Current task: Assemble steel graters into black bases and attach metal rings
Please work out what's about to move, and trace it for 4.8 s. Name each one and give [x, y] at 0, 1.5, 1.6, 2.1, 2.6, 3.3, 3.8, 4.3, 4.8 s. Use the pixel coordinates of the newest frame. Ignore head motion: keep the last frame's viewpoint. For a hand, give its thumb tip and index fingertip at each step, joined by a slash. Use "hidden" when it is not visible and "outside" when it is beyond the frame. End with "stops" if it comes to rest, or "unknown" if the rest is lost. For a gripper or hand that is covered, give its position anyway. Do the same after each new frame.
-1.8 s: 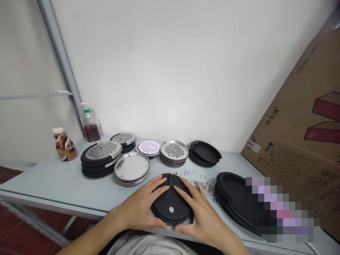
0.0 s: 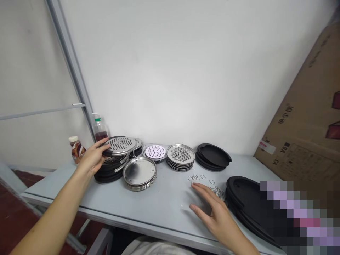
assembled steel grater in black base: [118, 146] [114, 152] stops
round steel tray: [139, 171] [139, 171] [139, 171] [140, 169] [149, 171] [173, 197] [176, 198] stops
left hand: [112, 146]/[111, 138] [110, 151]/[102, 144] [121, 157]/[115, 151] [147, 182]/[149, 181] [156, 185]/[160, 184] [178, 220]/[180, 219] [179, 227]/[185, 225] [180, 238]/[189, 224] [181, 223]/[186, 213]
right hand: [194, 205]/[192, 187] [191, 210]/[187, 196] [190, 211]/[187, 196] [191, 212]/[187, 198] [188, 217]/[187, 191] [186, 222]/[188, 201] [186, 211]/[188, 189] [189, 202]/[190, 187] [188, 205]/[190, 189]

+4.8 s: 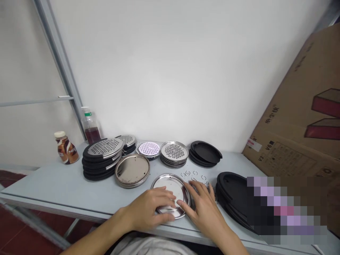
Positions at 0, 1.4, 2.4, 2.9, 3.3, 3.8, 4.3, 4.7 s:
white perforated disc: [149, 148] [151, 147] [174, 195] [170, 194] [169, 190] [170, 192] stops
left hand: [174, 219]/[178, 208] [154, 157]/[152, 147] [169, 208]/[175, 193] [168, 205]/[172, 191] [163, 197]/[171, 190] [163, 195]/[172, 192] [164, 196]/[172, 194] [164, 182]/[172, 182]
right hand: [181, 201]/[183, 185] [178, 213]/[184, 183] [179, 213]/[183, 184] [179, 212]/[181, 186] [178, 212]/[182, 188] [178, 212]/[183, 191] [178, 212]/[183, 194] [178, 212]/[183, 190]

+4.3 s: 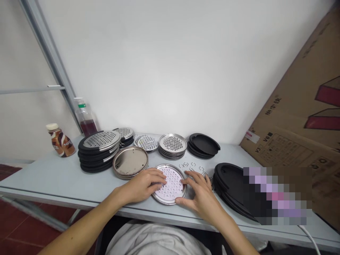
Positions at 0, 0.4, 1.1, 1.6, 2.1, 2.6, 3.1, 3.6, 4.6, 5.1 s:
round steel tray: [168, 184] [168, 185] [167, 186] [168, 185] [169, 185] [167, 182] [161, 183] [164, 186] stops
perforated steel grater lid: [173, 142] [173, 142] [173, 142] [173, 142] [173, 142] [173, 142] [173, 142] [173, 143] [173, 141] [173, 132]
left hand: [162, 186]/[170, 184] [162, 173]/[170, 173] [159, 168]/[167, 169] [158, 170]/[168, 172] [161, 172]/[171, 169] [163, 208]/[169, 184] [165, 198]/[169, 175] [164, 150]/[168, 153] [165, 146]/[169, 149] [164, 137]/[167, 137]
right hand: [176, 201]/[181, 184] [176, 200]/[180, 180] [175, 208]/[173, 184] [175, 208]/[173, 183] [176, 210]/[175, 179] [196, 178]/[195, 167] [187, 182]/[185, 174] stops

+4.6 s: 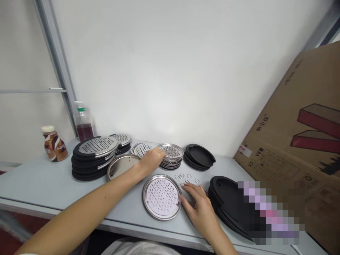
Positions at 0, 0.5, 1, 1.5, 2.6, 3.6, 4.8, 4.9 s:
perforated steel grater lid: [170, 151] [171, 142] [171, 136] [169, 186] [165, 194] stops
perforated steel grater lid: hidden [172, 148] [166, 152] stops
left hand: [162, 156]/[166, 159] [162, 147]/[165, 146] [162, 146]/[163, 144] [151, 188]/[150, 181] [151, 200]/[152, 186] [155, 219]/[157, 185] [155, 216]/[159, 188] [155, 216]/[159, 188]
right hand: [183, 196]/[181, 188] [183, 196]/[181, 186] [183, 195]/[183, 182] [176, 210]/[189, 176] [175, 221]/[177, 188] stops

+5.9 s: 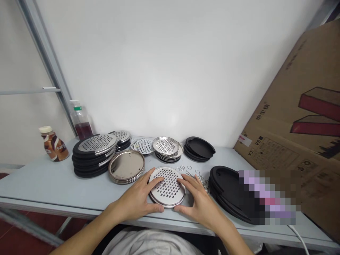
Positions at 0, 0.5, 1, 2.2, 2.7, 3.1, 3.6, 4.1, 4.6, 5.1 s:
perforated steel grater lid: [167, 185] [167, 186] hidden [153, 183] [153, 184] [160, 185] [167, 185] [169, 186] stops
round black plastic base: hidden [236, 190] [235, 189] [175, 185] [175, 186] [186, 193] [214, 191] [195, 196] [178, 195] [175, 194]
right hand: [176, 208]/[177, 180] [212, 177]/[218, 168] [215, 177]/[219, 169] [197, 189]/[186, 172] [188, 186]/[192, 176] [201, 178]/[200, 172] [225, 175]/[223, 170] [204, 177]/[201, 173] [188, 177]/[185, 173] [189, 212]/[188, 172]

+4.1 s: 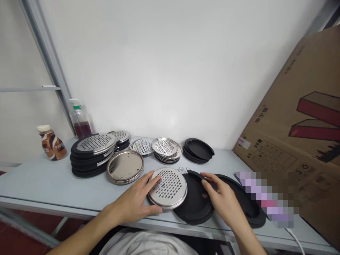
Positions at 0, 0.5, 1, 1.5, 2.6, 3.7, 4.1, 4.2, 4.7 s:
perforated steel grater lid: [167, 187] [167, 189] [166, 189] [166, 189] [165, 187] [165, 183] [168, 183] [170, 178] hidden
round black plastic base: [193, 198] [176, 196] [173, 195] [169, 193] [168, 191] [166, 185] [170, 188] [170, 185] [165, 191]
left hand: [159, 212]/[159, 176] [158, 220]/[162, 181] [158, 207]/[159, 174] [160, 211]/[159, 172] [157, 202]/[159, 177] [157, 204]/[160, 178] [156, 201]/[154, 171] [152, 192]/[152, 167] [151, 183]/[154, 167]
right hand: [203, 179]/[200, 174] [186, 178]/[184, 174] [188, 214]/[187, 173] [184, 210]/[184, 172] [184, 204]/[185, 173] [179, 204]/[177, 182] [184, 197]/[180, 186] [184, 194]/[182, 189] [181, 188]/[181, 174]

